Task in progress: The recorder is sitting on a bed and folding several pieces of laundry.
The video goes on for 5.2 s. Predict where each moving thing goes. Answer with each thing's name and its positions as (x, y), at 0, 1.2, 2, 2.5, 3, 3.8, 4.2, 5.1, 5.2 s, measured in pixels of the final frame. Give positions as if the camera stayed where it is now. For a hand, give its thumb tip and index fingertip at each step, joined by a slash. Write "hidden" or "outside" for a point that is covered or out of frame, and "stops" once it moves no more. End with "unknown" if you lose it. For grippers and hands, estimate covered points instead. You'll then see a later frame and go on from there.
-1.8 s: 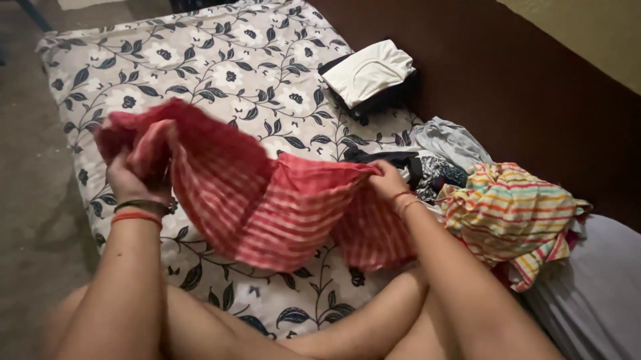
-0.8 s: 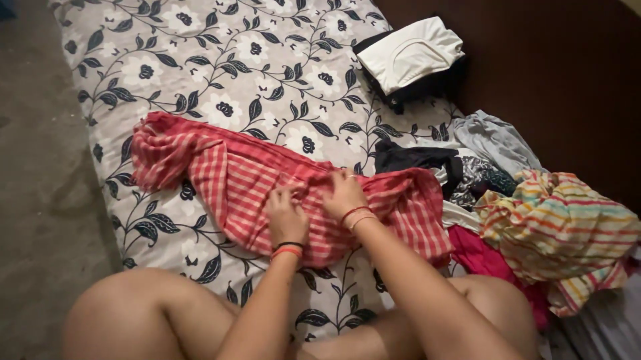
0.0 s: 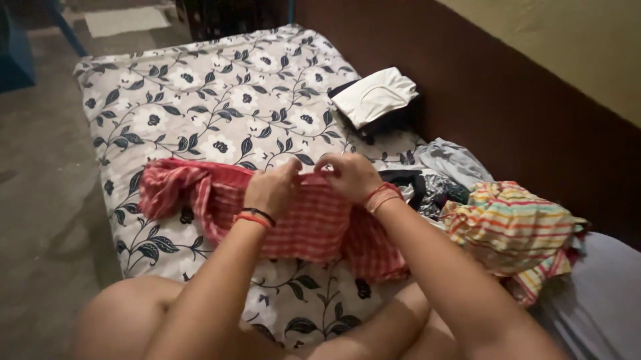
red and white checked cloth: (301, 220) (317, 213) (221, 188) (162, 160) (83, 124) outside outside outside outside
left hand: (297, 178)/(297, 171) (247, 176)/(245, 178) (45, 170)/(57, 167) outside outside outside outside outside outside
right hand: (323, 173)/(317, 169) (341, 158)/(340, 159) (214, 70)/(230, 69) (172, 16)/(188, 17) outside/(97, 7) outside outside outside (70, 118)/(58, 107)

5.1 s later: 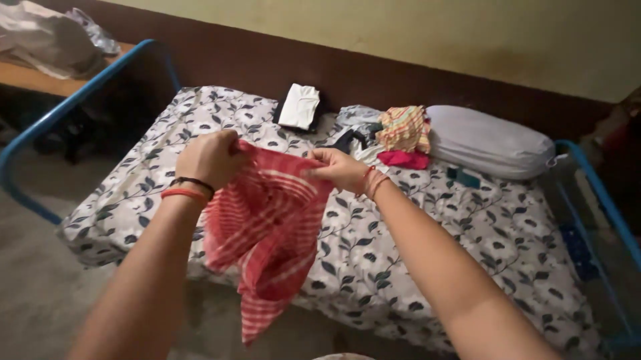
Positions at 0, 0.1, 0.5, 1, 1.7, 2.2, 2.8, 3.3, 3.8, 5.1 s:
red and white checked cloth: (272, 220) (279, 209) (307, 177) (304, 168) (313, 171) (326, 143) (350, 160) (349, 148) (302, 144) (306, 181)
left hand: (246, 153)/(235, 151) (259, 148)/(250, 143) (257, 118)/(244, 115) (211, 103)/(200, 89) (277, 111)/(280, 112) (221, 109)/(216, 111) (341, 119)/(333, 122) (288, 101)/(283, 105) (220, 96)/(214, 100) (282, 160)/(282, 156)
right hand: (305, 174)/(315, 170) (335, 161)/(335, 157) (399, 111)/(395, 109) (413, 113)/(406, 111) (404, 102)/(396, 98) (446, 113)/(442, 110) (370, 133)/(369, 124) (425, 107)/(416, 103) (419, 99)/(414, 97) (348, 152)/(346, 149)

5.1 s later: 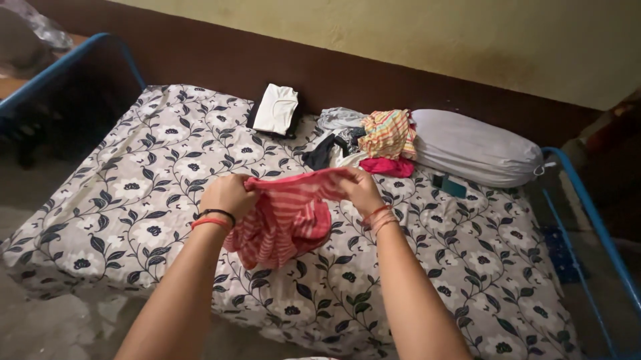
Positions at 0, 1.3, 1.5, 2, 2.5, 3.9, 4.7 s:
red and white checked cloth: (282, 215) (232, 158) (225, 170) (217, 148) (227, 155) (218, 143) (219, 137)
left hand: (254, 191)/(254, 184) (183, 124)/(160, 125) (213, 157)/(204, 142) (231, 180)/(232, 164) (226, 172)/(221, 173) (233, 163)/(229, 142) (232, 152)/(233, 142)
right hand: (332, 181)/(329, 176) (248, 113)/(251, 114) (225, 156)/(221, 150) (231, 173)/(218, 163) (240, 159)/(240, 157) (251, 166)/(241, 168) (243, 146)/(242, 145)

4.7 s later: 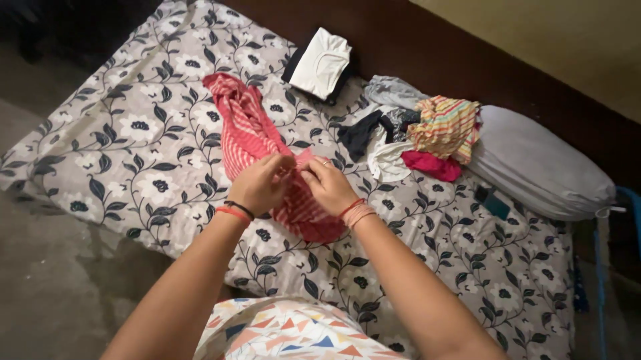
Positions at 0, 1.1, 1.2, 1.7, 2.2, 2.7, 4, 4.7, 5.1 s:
red and white checked cloth: (275, 155) (289, 176) (298, 176) (321, 180) (335, 173) (335, 186) (351, 169) (343, 169) (338, 178)
left hand: (288, 178)/(293, 166) (289, 177)/(285, 171) (297, 172)/(292, 168) (324, 167)/(317, 160) (326, 138)/(327, 124) (365, 140)/(370, 134) (327, 143)/(316, 133) (302, 116)/(307, 105) (330, 121)/(328, 113)
right hand: (304, 173)/(302, 169) (374, 161)/(359, 151) (388, 158)/(371, 147) (434, 139)/(419, 127) (451, 135)/(442, 126) (365, 160)/(359, 155) (497, 109)/(492, 97) (468, 139)/(467, 132) (397, 164)/(386, 159)

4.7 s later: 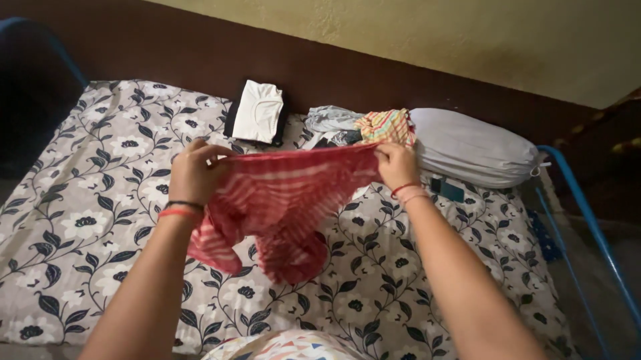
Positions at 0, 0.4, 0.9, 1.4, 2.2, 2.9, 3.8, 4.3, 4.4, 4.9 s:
red and white checked cloth: (283, 202) (281, 211) (274, 233) (281, 201) (264, 202) (198, 278) outside outside outside outside
left hand: (230, 164)/(232, 154) (259, 162)/(255, 155) (285, 186)/(277, 173) (179, 199)/(181, 190) (100, 168)/(114, 159) outside unknown
right hand: (386, 146)/(384, 140) (332, 184)/(321, 182) (300, 182)/(287, 174) (356, 126)/(355, 119) (357, 132)/(359, 127) (243, 164)/(232, 159) outside outside outside outside

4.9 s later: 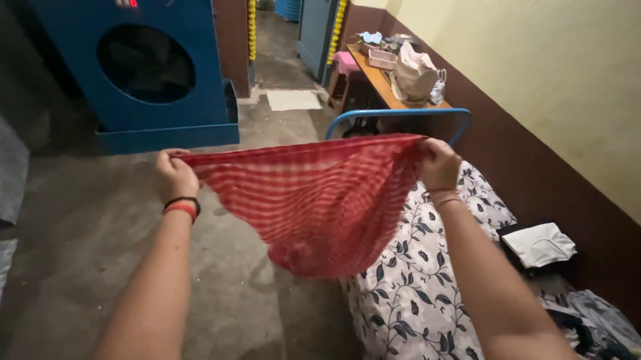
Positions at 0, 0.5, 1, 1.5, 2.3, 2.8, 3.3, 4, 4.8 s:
red and white checked cloth: (322, 200) (302, 202) (319, 223) (338, 223) (299, 230) (291, 236) (300, 241) (299, 241) (273, 219)
left hand: (173, 158)/(186, 155) (169, 168)/(181, 162) (177, 185)/(193, 180) (225, 195)/(228, 184) (84, 171)/(72, 171) (96, 180)/(86, 186) (120, 188)/(109, 192) (133, 195)/(134, 196) (81, 182)/(70, 190)
right hand: (422, 155)/(412, 148) (404, 167)/(395, 162) (422, 174)/(414, 170) (446, 176)/(434, 171) (457, 177)/(446, 172) (446, 181)/(434, 174) (434, 181)/(421, 176) (399, 176)/(404, 182) (416, 182)/(418, 185)

